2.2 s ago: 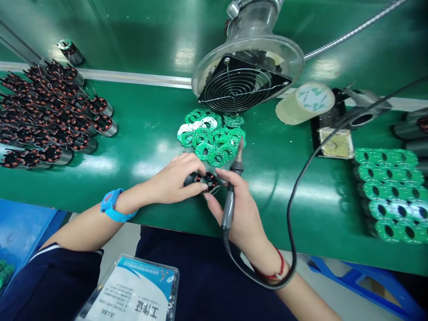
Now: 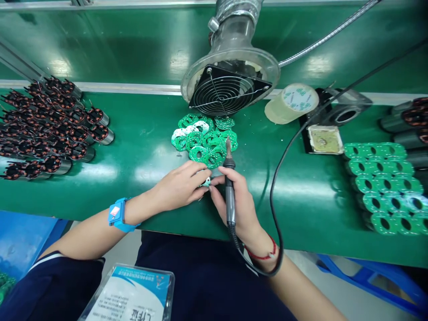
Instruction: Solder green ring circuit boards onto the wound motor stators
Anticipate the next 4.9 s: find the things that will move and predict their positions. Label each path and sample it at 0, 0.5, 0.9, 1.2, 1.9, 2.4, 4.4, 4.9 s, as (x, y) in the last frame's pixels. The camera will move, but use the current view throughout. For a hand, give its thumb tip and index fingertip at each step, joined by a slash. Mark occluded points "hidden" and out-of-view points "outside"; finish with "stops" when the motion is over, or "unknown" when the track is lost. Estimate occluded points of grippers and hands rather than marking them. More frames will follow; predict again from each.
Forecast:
soldering iron: (230, 192) (217, 176) (217, 182) (220, 193) (267, 210) (213, 187) (271, 204) (246, 192)
copper-wound motor stator: (203, 183) (196, 176) stops
green ring circuit board: (205, 180) (200, 173) (197, 175) stops
left hand: (207, 187)/(211, 176) (184, 179)/(184, 176) (194, 171)/(192, 174) (190, 170)/(188, 173) (188, 170)/(186, 174) (188, 170)/(186, 174) (188, 162)/(185, 168) (190, 161)/(186, 166)
right hand: (213, 187)/(218, 168) (198, 181)/(199, 161) (195, 187)/(200, 163) (205, 183)/(200, 168) (234, 199)/(225, 184) (201, 186)/(197, 162) (237, 190)/(228, 179) (225, 180)/(233, 159)

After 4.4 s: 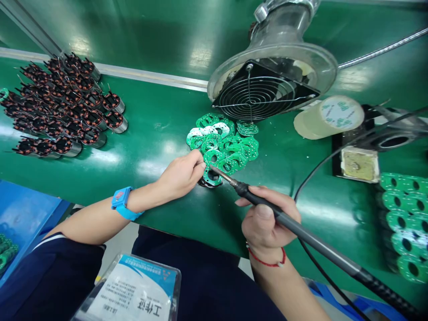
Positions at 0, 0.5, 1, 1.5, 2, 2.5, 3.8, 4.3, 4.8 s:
soldering iron: (294, 228) (267, 210) (233, 187) (231, 193) (231, 203) (252, 208) (228, 195) (249, 211) (280, 233)
copper-wound motor stator: (209, 180) (209, 180) (213, 179) (208, 184) (206, 182) (206, 183) (201, 183) stops
green ring circuit board: (213, 176) (213, 176) (216, 175) (211, 180) (210, 179) (211, 179) (204, 180) stops
left hand: (202, 164)/(198, 170) (204, 163)/(199, 168) (206, 175)/(204, 172) (204, 176)/(202, 179) (203, 169)/(200, 173) (204, 168)/(198, 173) (198, 168)/(197, 170) (197, 169)/(194, 172) (197, 169)/(194, 172)
right hand: (255, 205)/(244, 191) (242, 191)/(257, 171) (210, 185)/(221, 160) (208, 191)/(218, 167) (212, 190)/(214, 171) (230, 191)/(243, 168) (206, 190)/(213, 166) unknown

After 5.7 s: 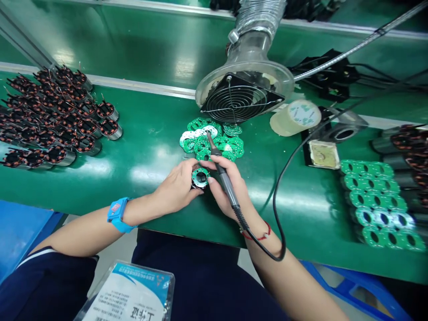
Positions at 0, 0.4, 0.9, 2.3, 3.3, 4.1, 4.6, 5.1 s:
soldering iron: (225, 181) (233, 183) (223, 193) (231, 182) (298, 168) (286, 180) (277, 189) (227, 174)
copper-wound motor stator: (199, 180) (203, 179) (204, 176) (227, 170) (193, 139) (175, 49) stops
green ring circuit board: (201, 177) (208, 178) (207, 173) (230, 168) (193, 135) (173, 39) stops
copper-wound motor stator: (112, 130) (112, 130) (112, 130) (112, 130) (112, 130) (112, 130) (135, 157) (182, 171)
left hand: (201, 190)/(202, 166) (201, 189)/(204, 168) (199, 182)/(199, 160) (200, 190)/(211, 163) (188, 146)/(187, 127) (149, 85)/(140, 74) (149, 166)/(145, 159) (175, 184)/(181, 162)
right hand: (209, 179)/(209, 157) (214, 177)/(223, 161) (208, 186)/(212, 169) (212, 178)/(221, 165) (292, 147)/(296, 133) unknown

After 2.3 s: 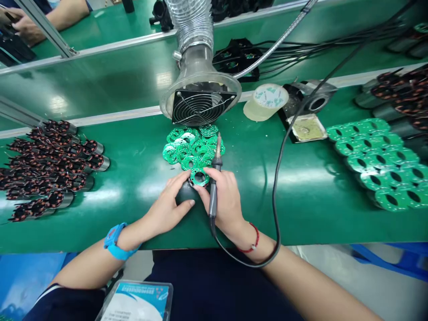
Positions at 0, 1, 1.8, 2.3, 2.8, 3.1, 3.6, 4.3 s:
soldering iron: (215, 185) (277, 154) (267, 170) (260, 181) (214, 177) (219, 190) (275, 211) (274, 213)
copper-wound motor stator: (197, 179) (160, 160) (121, 95) stops
green ring circuit board: (199, 177) (159, 156) (118, 88) stops
copper-wound motor stator: (100, 162) (100, 162) (100, 162) (121, 186) (169, 187) (175, 190) (188, 194) (189, 193)
green ring circuit board: hidden hidden hidden hidden (203, 169) (199, 185) (204, 186) (204, 186)
left hand: (191, 200)/(194, 172) (169, 161)/(163, 144) (123, 118)/(113, 111) (139, 189)/(134, 183) (168, 199)/(168, 176) (178, 196)/(181, 178) (188, 201)/(194, 181) (190, 201)/(195, 182)
right hand: (197, 185)/(202, 171) (263, 136)/(264, 122) unknown

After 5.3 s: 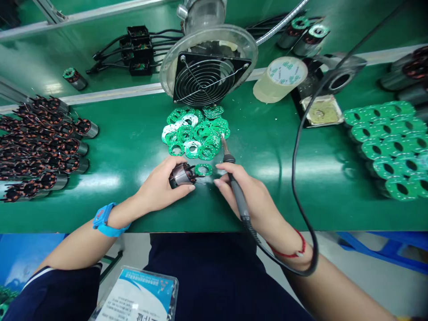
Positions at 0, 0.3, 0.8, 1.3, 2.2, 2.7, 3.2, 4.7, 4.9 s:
soldering iron: (237, 192) (242, 188) (213, 188) (214, 174) (223, 184) (224, 185) (208, 179) (251, 195) (247, 193)
copper-wound motor stator: (181, 176) (186, 181) (187, 183) (189, 178) (195, 179) (194, 177) (186, 175) stops
green ring circuit board: (204, 170) (203, 173) (203, 185) (201, 174) (197, 177) (196, 175) (189, 172) stops
left hand: (190, 186)/(189, 165) (191, 192)/(195, 173) (182, 186)/(192, 177) (190, 183)/(197, 169) (197, 184)/(207, 172) (198, 182)/(205, 167) (175, 177)/(178, 176) (177, 165)/(174, 168) (176, 167)/(174, 168)
right hand: (217, 182)/(214, 169) (212, 171)/(218, 155) (195, 194)/(196, 171) (198, 179)/(192, 159) (206, 182)/(211, 161) (205, 183)/(208, 167) (190, 180)/(185, 161) (220, 186)/(210, 176) unknown

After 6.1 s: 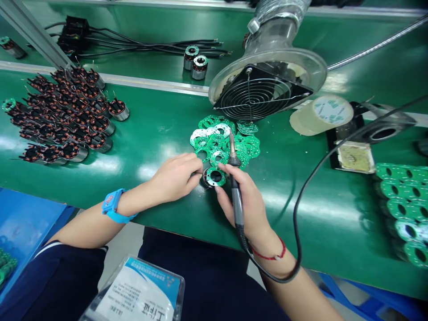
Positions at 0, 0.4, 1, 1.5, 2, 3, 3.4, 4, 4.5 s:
soldering iron: (236, 189) (228, 199) (287, 226) (263, 211) (240, 188) (271, 214) (291, 229) (261, 204) (244, 190)
left hand: (198, 175)/(198, 180) (204, 175)/(203, 177) (196, 172)/(197, 174) (196, 171)/(197, 174) (197, 183)/(200, 180) (202, 171)/(199, 176) (199, 172)/(197, 177) (198, 173)/(197, 176) (209, 190)/(212, 171)
right hand: (217, 189)/(222, 165) (213, 191)/(211, 173) (249, 208)/(242, 193) (236, 195)/(242, 173) (215, 187)/(226, 161) (238, 195)/(245, 175) (250, 210)/(239, 195) unknown

